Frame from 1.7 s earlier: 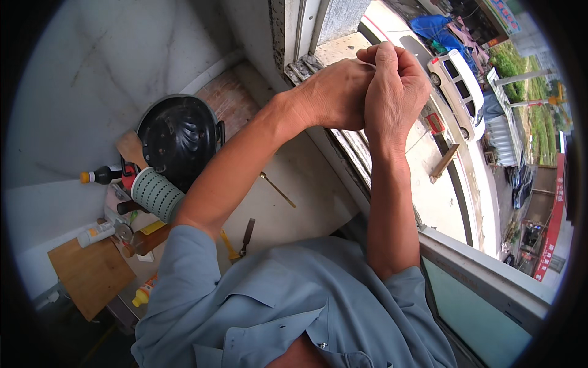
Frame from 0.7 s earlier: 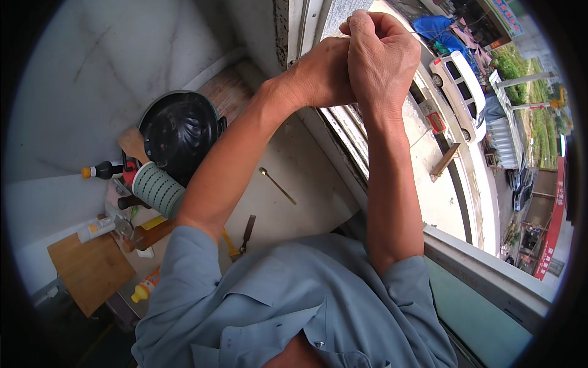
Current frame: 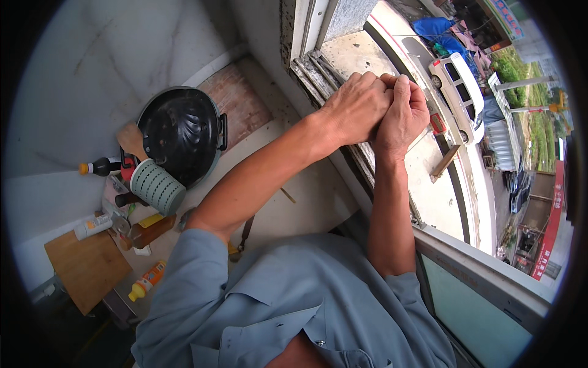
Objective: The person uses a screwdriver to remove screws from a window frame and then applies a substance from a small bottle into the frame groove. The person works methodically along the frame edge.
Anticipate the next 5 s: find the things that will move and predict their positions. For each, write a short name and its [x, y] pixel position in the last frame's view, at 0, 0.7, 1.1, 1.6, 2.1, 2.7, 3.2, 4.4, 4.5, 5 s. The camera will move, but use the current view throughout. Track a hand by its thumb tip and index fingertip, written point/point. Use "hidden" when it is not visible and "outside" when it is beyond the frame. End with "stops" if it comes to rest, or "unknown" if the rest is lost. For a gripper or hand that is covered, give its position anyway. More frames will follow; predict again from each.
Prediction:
black and yellow screwdriver: hidden hidden hidden [343, 185] [292, 207] [295, 210] [297, 210] [338, 159] [338, 155] [338, 143]
left hand: [380, 113]/[384, 103] [374, 112]/[376, 99] [372, 114]/[379, 91] [363, 159]/[357, 157] [319, 187]/[307, 188] [323, 195]/[311, 196] [321, 195]/[312, 195] [369, 176]/[357, 137] [368, 171]/[356, 134] [356, 130]/[350, 126]
right hand: [402, 78]/[389, 79] [386, 75]/[375, 77] [364, 69]/[361, 70] [380, 72]/[372, 74] [298, 69]/[295, 60] [368, 47]/[369, 46] [384, 58]/[390, 56] [389, 160]/[360, 132] [386, 157]/[361, 131] [357, 143]/[362, 121]

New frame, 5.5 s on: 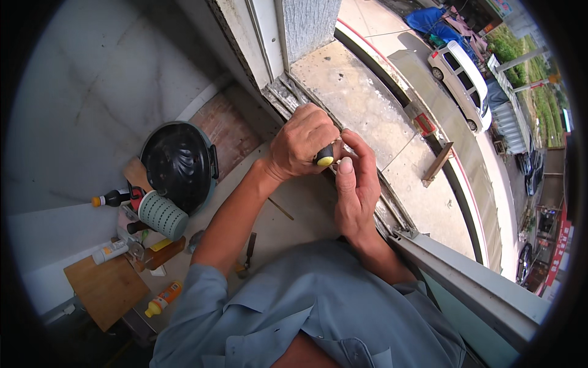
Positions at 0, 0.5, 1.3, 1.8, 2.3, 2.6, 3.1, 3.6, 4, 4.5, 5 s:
black and yellow screwdriver: [323, 155] [321, 146] [321, 171] [349, 193] [354, 186] [341, 156] [337, 158] [343, 155] [362, 156] [344, 144] [360, 180]
left hand: [338, 143]/[331, 138] [333, 131]/[331, 129] [335, 149]/[333, 150] [370, 181]/[360, 179] [365, 175]/[354, 168] [357, 148]/[341, 142] [354, 148]/[343, 140] [361, 163]/[358, 118] [324, 182]/[313, 151] [248, 191]/[241, 181] [246, 187]/[241, 180]
right hand: [340, 162]/[347, 138] [347, 168]/[356, 142] [357, 191]/[371, 160] [345, 203]/[372, 164] [334, 188]/[368, 146] [323, 158]/[350, 118] [312, 156]/[344, 116] [344, 154]/[359, 129] [371, 169]/[375, 153] [343, 151]/[353, 138] [359, 182]/[364, 171]

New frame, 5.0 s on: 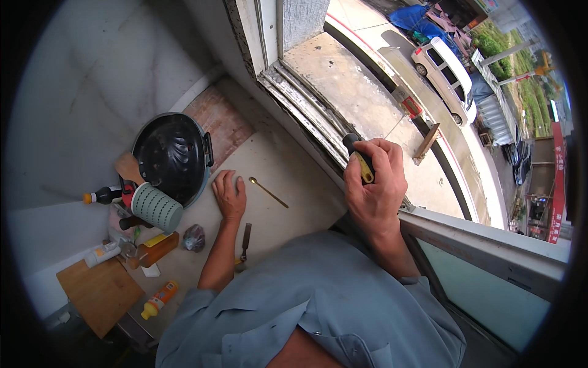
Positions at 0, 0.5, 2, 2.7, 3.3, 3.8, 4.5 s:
black and yellow screwdriver: [357, 155] [347, 142] [326, 110] [380, 171] hidden hidden hidden
left hand: [239, 178]/[233, 171] [239, 178]/[234, 170] [237, 177]/[232, 171] [383, 169]/[380, 136] [369, 148]/[367, 133] [371, 145]/[369, 127] [378, 131]/[379, 121]
right hand: [356, 157]/[361, 145] [345, 143]/[345, 135] [330, 109]/[328, 103] [360, 158]/[372, 153] [356, 128]/[348, 120] [360, 120]/[350, 118] [379, 100]/[360, 105]

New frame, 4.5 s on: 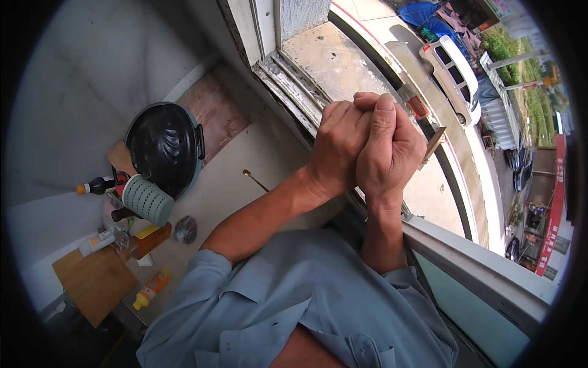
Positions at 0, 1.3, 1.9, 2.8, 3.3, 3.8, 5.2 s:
black and yellow screwdriver: hidden [396, 124] [323, 88] [338, 101] [329, 94] [320, 85] [381, 125]
left hand: [381, 132]/[382, 121] [395, 120]/[391, 113] [389, 115]/[383, 109] [401, 122]/[402, 106] [394, 115]/[388, 108] [390, 118]/[384, 94] [385, 125]/[376, 109]
right hand: [384, 100]/[362, 102] [420, 86]/[403, 80] [408, 84]/[389, 84] [414, 71]/[405, 74] [401, 58]/[392, 66] [381, 64]/[381, 65] [364, 81]/[365, 75]

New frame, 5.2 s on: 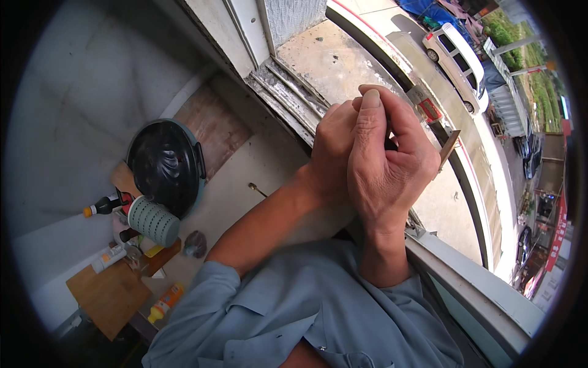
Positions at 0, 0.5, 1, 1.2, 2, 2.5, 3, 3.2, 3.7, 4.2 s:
black and yellow screwdriver: [390, 144] [377, 129] [382, 145] [354, 94] [308, 95] [362, 88] [358, 119] [361, 132] [360, 135] [405, 274]
left hand: [394, 140]/[384, 123] [387, 134]/[377, 119] [389, 142]/[377, 124] [362, 112]/[350, 92] [389, 120]/[379, 101] [367, 108]/[359, 86] [367, 131]/[358, 116] [370, 139]/[360, 123] [368, 139]/[360, 125] [410, 248]/[406, 241]
right hand: [369, 97]/[369, 88] [354, 96]/[358, 88] [353, 109]/[355, 97] [332, 66]/[335, 58] [374, 67]/[365, 66] [338, 57]/[338, 54] [337, 92]/[340, 80] [330, 96]/[331, 83] [332, 110]/[334, 98] [383, 255]/[386, 248]

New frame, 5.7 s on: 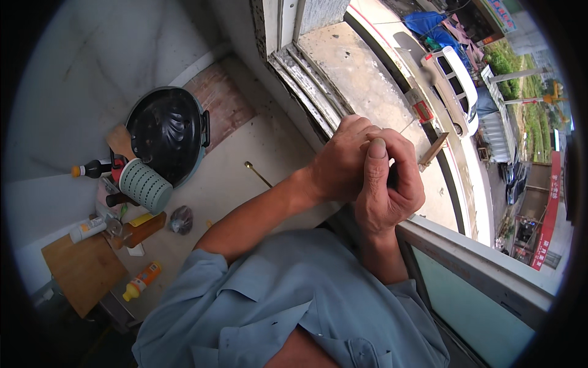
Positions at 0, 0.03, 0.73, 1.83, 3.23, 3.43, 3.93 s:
black and yellow screwdriver: [392, 175] [394, 174] [362, 102] [219, 171] [229, 213] [233, 214] [237, 212]
left hand: [389, 163]/[385, 156] [391, 164]/[387, 157] [364, 110]/[357, 96] [252, 159]/[236, 157] [247, 208]/[234, 208] [251, 209]/[238, 208] [255, 209]/[241, 206]
right hand: [374, 143]/[374, 134] [377, 143]/[377, 134] [333, 70]/[337, 64] [309, 168]/[313, 149] [280, 195]/[279, 187] stops

